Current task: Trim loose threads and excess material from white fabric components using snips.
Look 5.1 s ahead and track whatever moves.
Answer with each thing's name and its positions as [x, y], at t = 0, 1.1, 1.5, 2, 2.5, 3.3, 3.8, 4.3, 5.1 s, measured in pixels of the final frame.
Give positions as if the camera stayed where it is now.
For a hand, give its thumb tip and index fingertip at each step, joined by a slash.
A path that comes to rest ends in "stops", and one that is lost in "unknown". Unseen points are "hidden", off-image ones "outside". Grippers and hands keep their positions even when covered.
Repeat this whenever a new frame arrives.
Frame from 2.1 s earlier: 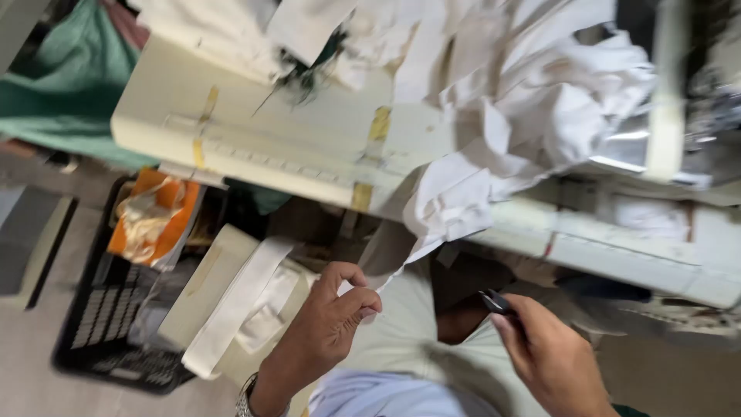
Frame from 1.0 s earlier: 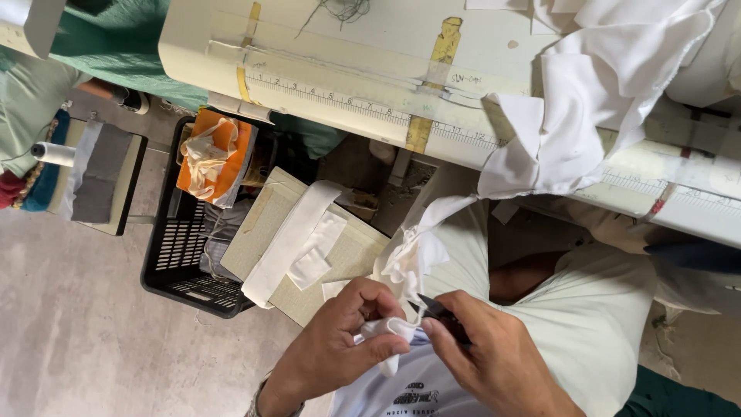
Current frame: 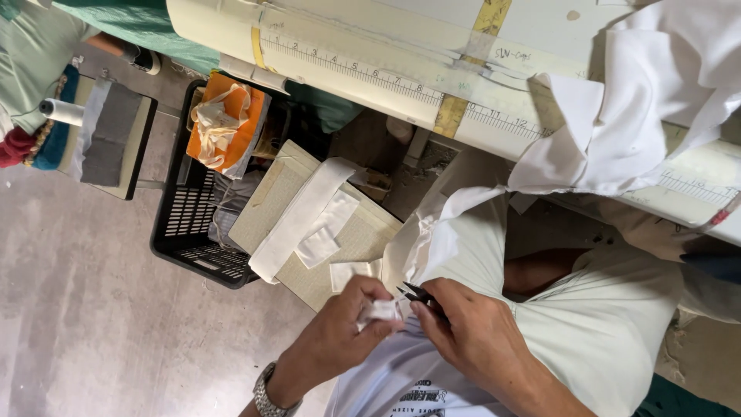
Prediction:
black thread snips: [421, 298] [431, 272] [430, 280] [490, 276] [435, 283] [481, 275] [519, 246] [559, 269] [630, 239]
chain of white fabric pieces: [602, 133] [609, 132] [607, 135] [614, 144] [611, 133] [617, 135] [617, 117] [636, 90] [643, 82]
bunch of white fabric pieces: [382, 310] [407, 288] [412, 285] [423, 291] [408, 318] [443, 283] [469, 279] [519, 259] [542, 242]
left hand: [401, 323]/[387, 301] [414, 295]/[400, 282] [425, 297]/[427, 272] [402, 299]/[424, 282] [387, 320]/[415, 301] [423, 299]/[449, 251] [434, 297]/[450, 283] [523, 270]/[531, 240] [545, 252]/[554, 215]
right hand: [416, 308]/[429, 302] [437, 279]/[439, 267] [431, 291]/[430, 275] [478, 279]/[483, 279] [432, 292]/[447, 289] [472, 276]/[485, 270] [513, 253]/[533, 259] [553, 281]/[558, 282] [628, 248]/[635, 253]

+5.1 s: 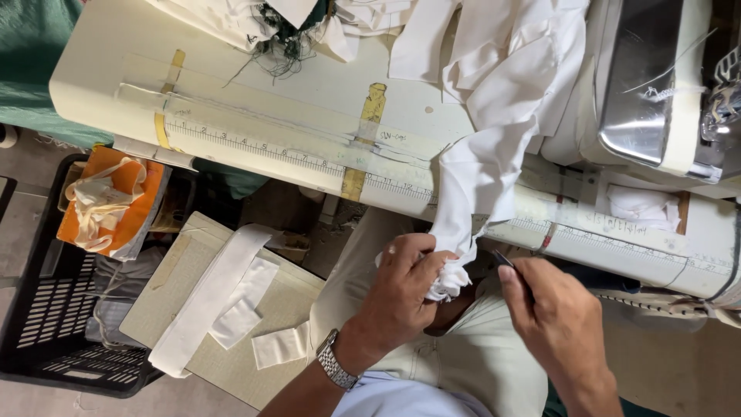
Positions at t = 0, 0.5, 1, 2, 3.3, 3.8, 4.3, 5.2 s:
black thread snips: [507, 265] [483, 277] [486, 253] [458, 265] [513, 232] [486, 194] [446, 181] [475, 233]
chain of white fabric pieces: [492, 151] [503, 98] [497, 82] [480, 100] [439, 68] [439, 68] [439, 68] [510, 32]
bunch of white fabric pieces: [447, 278] [458, 275] [450, 285] [427, 272] [264, 204] [318, 134] [307, 104] [307, 104]
left hand: [450, 286]/[452, 255] [473, 283]/[480, 235] [438, 304]/[456, 270] [429, 282]/[435, 226] [292, 149]/[297, 97] [377, 59]/outside [431, 229]/[411, 124] [442, 259]/[439, 222]
right hand: [507, 273]/[512, 276] [476, 284]/[488, 278] [478, 259]/[490, 252] [451, 271]/[460, 261] [495, 241]/[508, 235] [491, 208]/[502, 204] [443, 192]/[442, 182] [464, 243]/[478, 230]

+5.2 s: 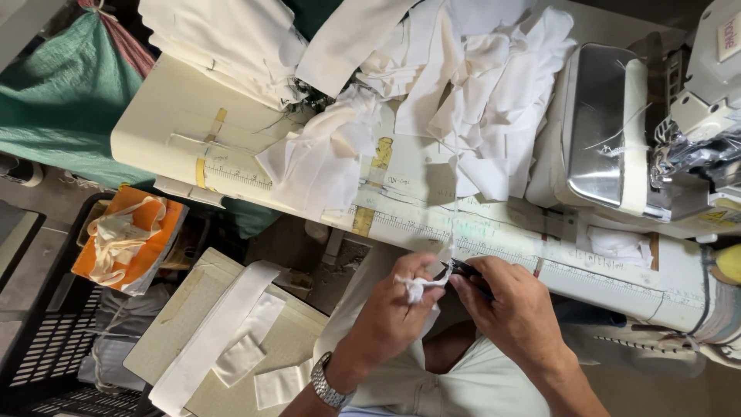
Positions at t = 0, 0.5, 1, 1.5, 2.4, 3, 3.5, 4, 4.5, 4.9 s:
black thread snips: [465, 271] [468, 242] [486, 240] [451, 256] [420, 291] [449, 257] [472, 244] [446, 261] [468, 257] [490, 239]
chain of white fabric pieces: [492, 116] [487, 115] [469, 123] [460, 125] [468, 129] [467, 132] [473, 136] [478, 137] [491, 132] [498, 126]
bunch of white fabric pieces: [417, 286] [435, 292] [429, 259] [410, 271] [390, 340] [404, 313] [413, 278] [428, 268] [435, 277] [434, 273]
left hand: [437, 294]/[433, 260] [425, 303]/[439, 295] [432, 261]/[436, 243] [417, 279]/[408, 228] [400, 352]/[401, 327] [390, 325]/[414, 306] [411, 289]/[419, 265] [415, 277]/[442, 243] [434, 286]/[437, 244] [429, 292]/[444, 257]
right hand: [456, 280]/[467, 269] [465, 251]/[480, 252] [488, 253]/[493, 255] [442, 263]/[453, 253] [415, 298]/[428, 296] [443, 266]/[459, 262] [468, 256]/[490, 258] [447, 269]/[460, 275] [461, 266]/[473, 259] [486, 249]/[506, 252]

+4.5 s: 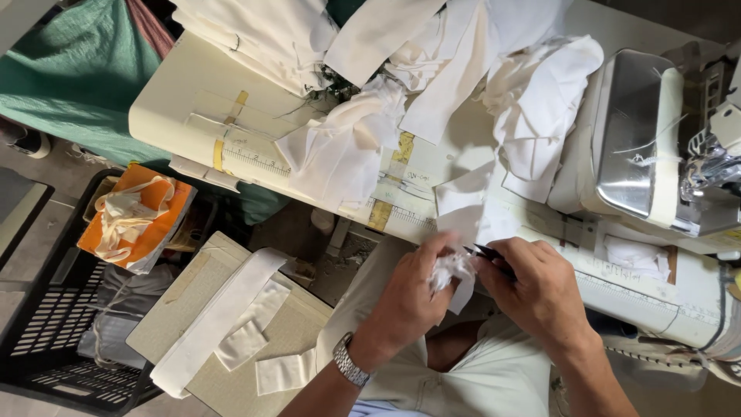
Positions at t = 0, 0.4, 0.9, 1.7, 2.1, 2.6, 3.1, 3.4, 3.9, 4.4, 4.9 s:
black thread snips: [486, 254] [508, 237] [519, 220] [559, 226] [484, 303] [439, 313] [495, 295] [425, 251] [468, 258] [427, 333] [396, 324]
chain of white fabric pieces: [521, 127] [529, 123] [518, 110] [524, 120] [495, 171] [499, 174] [494, 176] [496, 168] [497, 175] [506, 195] [503, 195]
bunch of white fabric pieces: [452, 272] [450, 268] [374, 190] [361, 137] hidden hidden hidden hidden hidden hidden hidden
bunch of white fabric pieces: hidden hidden hidden hidden [416, 312] [409, 309] [417, 311] [422, 336] [370, 324] [353, 338] [337, 355]
left hand: [450, 281]/[456, 238] [445, 286]/[463, 252] [401, 134]/[390, 103] [495, 227]/[495, 226] [420, 307]/[422, 302] [416, 334]/[422, 301] [412, 334]/[419, 328] [414, 362]/[420, 363] [360, 364]/[362, 357] [343, 343]/[342, 331] [337, 364]/[336, 346]
right hand: [479, 262]/[492, 256] [504, 247]/[524, 251] [518, 230]/[528, 240] [550, 241]/[549, 231] [483, 317]/[495, 302] [435, 325]/[446, 313] [489, 305]/[492, 305] [427, 263]/[430, 229] [471, 278]/[479, 254] [424, 346]/[427, 332] [391, 337]/[394, 332]

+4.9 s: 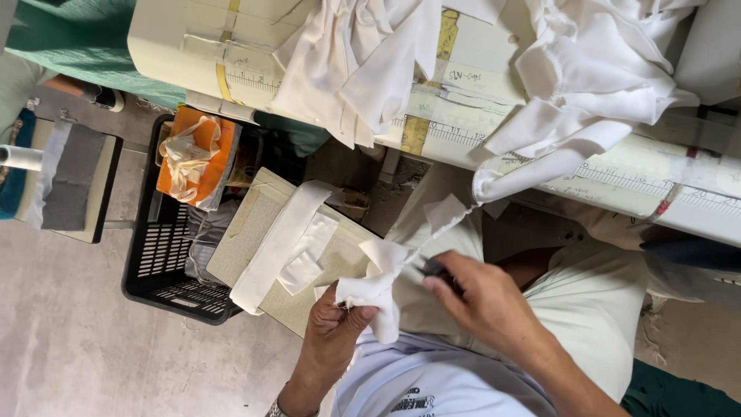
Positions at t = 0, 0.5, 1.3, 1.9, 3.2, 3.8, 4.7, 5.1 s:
black thread snips: [433, 268] [434, 281] [459, 280] [506, 266] [521, 262] [497, 236] [516, 217] [543, 197]
chain of white fabric pieces: [579, 98] [575, 102] [568, 100] [556, 96] [552, 71] [558, 50] [558, 37] [558, 37]
bunch of white fabric pieces: [373, 297] [383, 287] [419, 302] [446, 264] [487, 262] [468, 269] [446, 263] outside
left hand: [372, 306]/[373, 287] [393, 311]/[390, 289] [415, 317]/[398, 308] [428, 291]/[447, 270] [457, 262]/[500, 246] [431, 285]/[469, 267] [423, 263]/[441, 232] [437, 81]/[435, 77]
right hand: [426, 282]/[432, 276] [422, 289]/[431, 273] [453, 289]/[473, 293] [502, 277]/[507, 274] [518, 274]/[523, 267] [491, 244]/[509, 246] [521, 234]/[534, 239] [551, 220]/[560, 206]

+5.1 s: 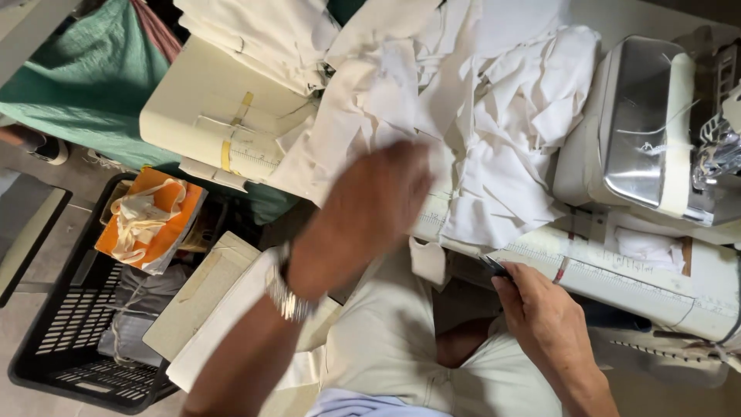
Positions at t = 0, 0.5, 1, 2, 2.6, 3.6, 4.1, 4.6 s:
black thread snips: [493, 266] [487, 262] [465, 272] [479, 271] [476, 261] [480, 272] [502, 136] [513, 148]
chain of white fabric pieces: [509, 156] [516, 164] [499, 180] [498, 163] [490, 167] [542, 85] stops
bunch of white fabric pieces: [324, 156] [324, 156] [324, 156] [324, 156] [324, 156] [324, 156] [366, 171] [379, 195]
bunch of white fabric pieces: hidden [430, 265] [435, 269] [463, 276] [455, 274] [455, 277] [380, 103] hidden
left hand: [431, 175]/[427, 172] [443, 257]/[440, 270] [434, 281]/[439, 236] [447, 278]/[470, 259] [445, 281]/[464, 235] [433, 299]/[463, 266] [386, 109]/[356, 66] [420, 192]/[416, 130]
right hand: [501, 284]/[506, 274] [491, 277]/[499, 260] [460, 280]/[472, 269] [480, 279]/[485, 277] [470, 270]/[481, 259] [479, 282]/[479, 277] [496, 153]/[514, 120] [388, 205]/[388, 135]

